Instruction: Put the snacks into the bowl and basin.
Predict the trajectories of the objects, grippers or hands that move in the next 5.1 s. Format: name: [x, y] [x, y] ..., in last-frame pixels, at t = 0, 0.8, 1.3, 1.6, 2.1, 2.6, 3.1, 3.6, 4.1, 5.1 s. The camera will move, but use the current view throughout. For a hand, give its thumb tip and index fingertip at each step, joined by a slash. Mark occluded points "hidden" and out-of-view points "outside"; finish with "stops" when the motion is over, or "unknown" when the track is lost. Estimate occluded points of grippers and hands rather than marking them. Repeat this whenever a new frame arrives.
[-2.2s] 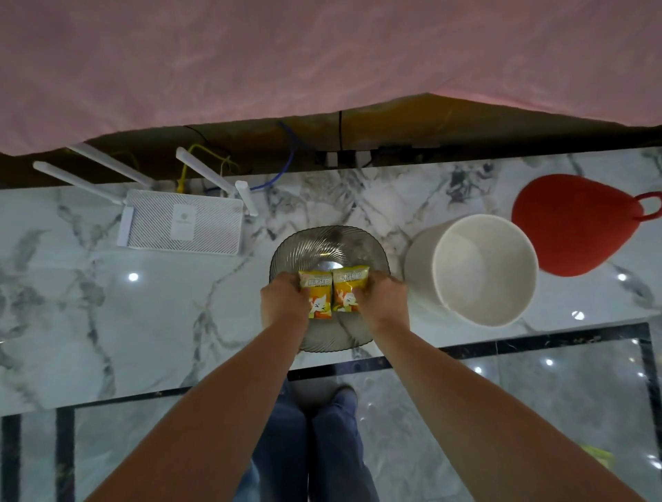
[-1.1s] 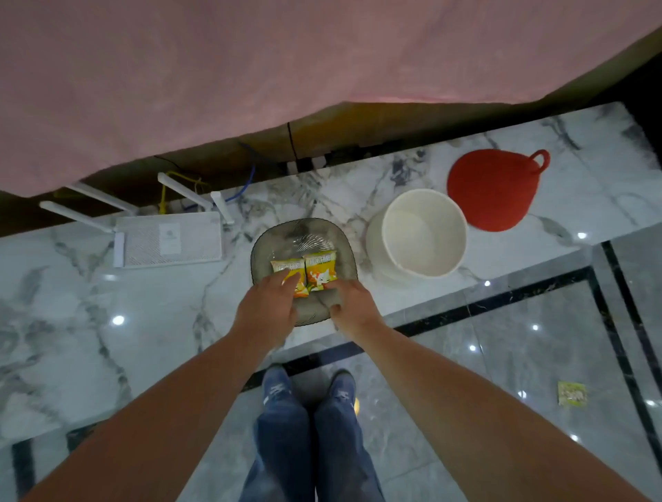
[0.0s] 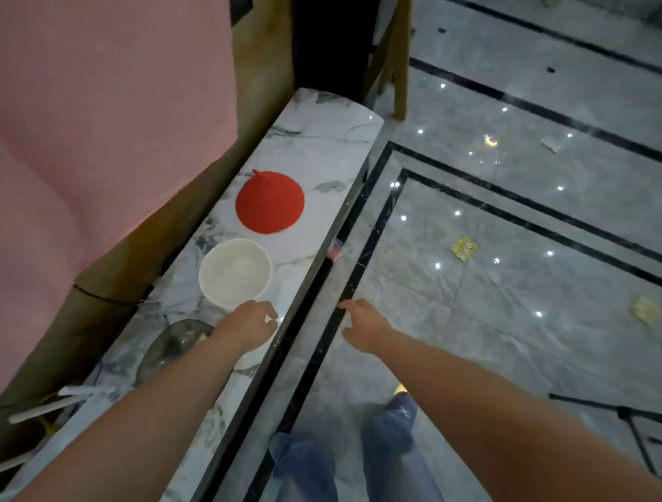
yellow-green cartoon cat packet: [464, 247] [464, 247] [464, 247] [464, 247] [464, 247] [464, 247] [464, 247] [469, 253] [524, 221] outside
left hand: [273, 321]/[275, 318] [489, 272]/[489, 275] [541, 232]/[532, 237] [575, 194]/[572, 199] [598, 163]/[596, 168] [528, 174]/[528, 175] [487, 224]/[487, 224] [472, 252]/[459, 254] [524, 216]/[518, 215] outside/[652, 142]
right hand: [345, 327]/[341, 302] [551, 313]/[540, 287] [615, 266]/[615, 252] [640, 230]/[641, 220] [646, 205]/[648, 205] [577, 210]/[577, 209] [497, 243]/[504, 244] [474, 248]/[477, 251] [526, 223]/[528, 222] [657, 142]/[654, 149]

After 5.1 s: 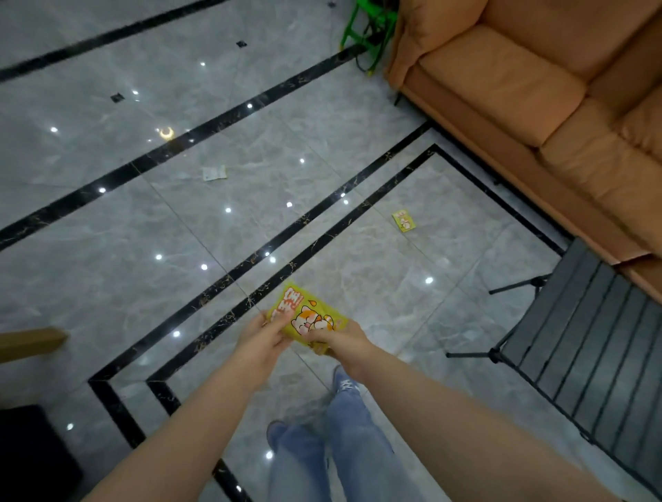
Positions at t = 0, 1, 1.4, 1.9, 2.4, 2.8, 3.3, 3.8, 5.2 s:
yellow-green cartoon cat packet: [307, 317] [249, 250] [221, 183] [124, 114] [111, 60] [109, 9] outside [142, 36] [189, 132]
yellow-green cartoon cat packet: [214, 173] [214, 173] [214, 173] [214, 173] [214, 173] [214, 173] [214, 173] [214, 173] [219, 156]
left hand: [294, 313]/[293, 311] [245, 242]/[249, 237] [215, 182]/[217, 181] [114, 112]/[118, 113] [106, 56]/[107, 58] [105, 6]/[107, 8] outside [142, 32]/[147, 34] [188, 132]/[190, 131]
right hand: [301, 339]/[306, 327] [247, 242]/[254, 240] [232, 174]/[228, 176] [223, 112]/[215, 112] [196, 58]/[190, 58] [198, 10]/[189, 12] [175, 14]/[174, 16] [187, 89]/[194, 93] [214, 157]/[221, 158]

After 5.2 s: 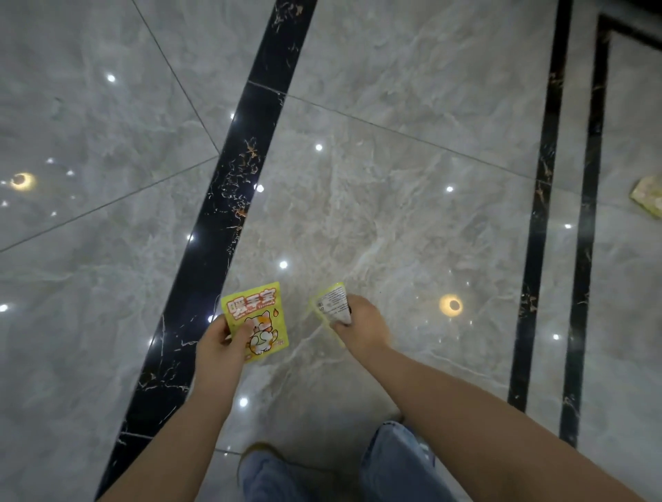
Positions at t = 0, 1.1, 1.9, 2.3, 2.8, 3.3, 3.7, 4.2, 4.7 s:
yellow-green cartoon cat packet: [333, 305] hidden hidden hidden hidden hidden hidden hidden outside

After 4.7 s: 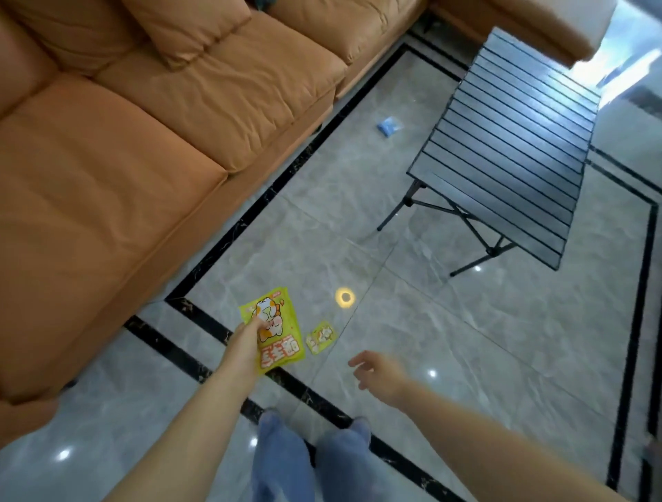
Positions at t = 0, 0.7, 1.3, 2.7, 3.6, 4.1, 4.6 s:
yellow-green cartoon cat packet: [273, 329] [287, 334] [290, 320] [553, 377] hidden hidden hidden
yellow-green cartoon cat packet: [322, 337] [318, 335] [328, 315] [522, 435] outside outside outside
left hand: [267, 325]/[273, 320] [286, 332]/[286, 329] [287, 315]/[288, 312] [566, 415]/[564, 405] outside outside outside
right hand: [361, 370]/[350, 366] [330, 338]/[318, 324] [321, 316]/[324, 312] [573, 433]/[569, 427] outside outside outside

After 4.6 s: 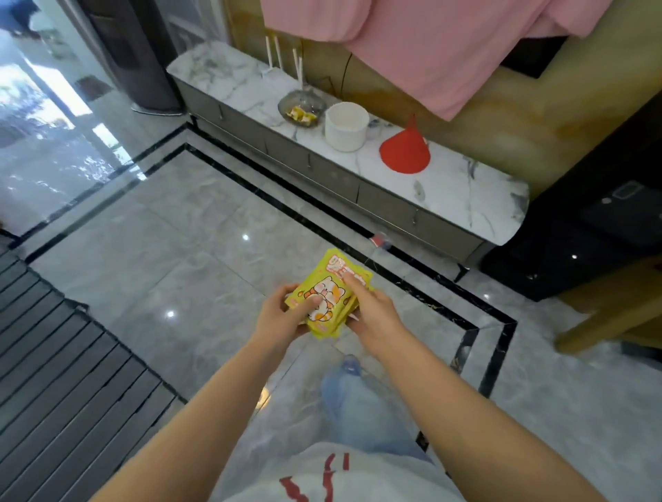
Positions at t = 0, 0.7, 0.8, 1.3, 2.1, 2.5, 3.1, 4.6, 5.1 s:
yellow-green cartoon cat packet: [329, 293] [340, 164] [335, 145] [342, 89] [356, 88] [347, 121] [339, 134] [342, 126] [342, 126]
left hand: [319, 299]/[310, 291] [334, 163]/[326, 165] [328, 147]/[322, 150] [333, 85]/[329, 93] [332, 84]/[333, 90] [330, 115]/[327, 118] [331, 122]/[327, 121] [323, 80]/[326, 79] [330, 73]/[332, 77]
right hand: [340, 277]/[336, 283] [334, 161]/[344, 154] [328, 145]/[339, 133] [339, 86]/[347, 77] [353, 84]/[358, 85] [343, 117]/[346, 119] [340, 129]/[349, 131] [351, 78]/[348, 78] [373, 80]/[369, 79]

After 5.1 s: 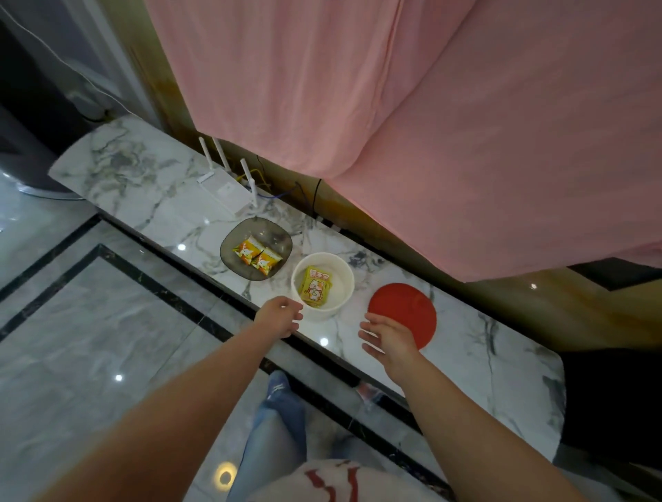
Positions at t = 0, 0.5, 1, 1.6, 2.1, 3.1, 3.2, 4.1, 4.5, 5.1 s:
small pink-purple snack in clear wrapper: [367, 393] [367, 393] [367, 393] [367, 393] [367, 393] [367, 393] [367, 393] [364, 402] [340, 465] outside
left hand: [297, 305]/[300, 309] [359, 394]/[363, 400] outside outside outside outside/[363, 495] [353, 487]/[356, 478] [335, 455]/[340, 451] [336, 481]/[341, 478] outside
right hand: [372, 330]/[364, 320] [441, 397]/[426, 387] [433, 498]/[420, 485] outside outside [392, 474]/[383, 464] [382, 460]/[375, 450] [363, 416]/[358, 403] [350, 468]/[341, 465] outside/[361, 501]

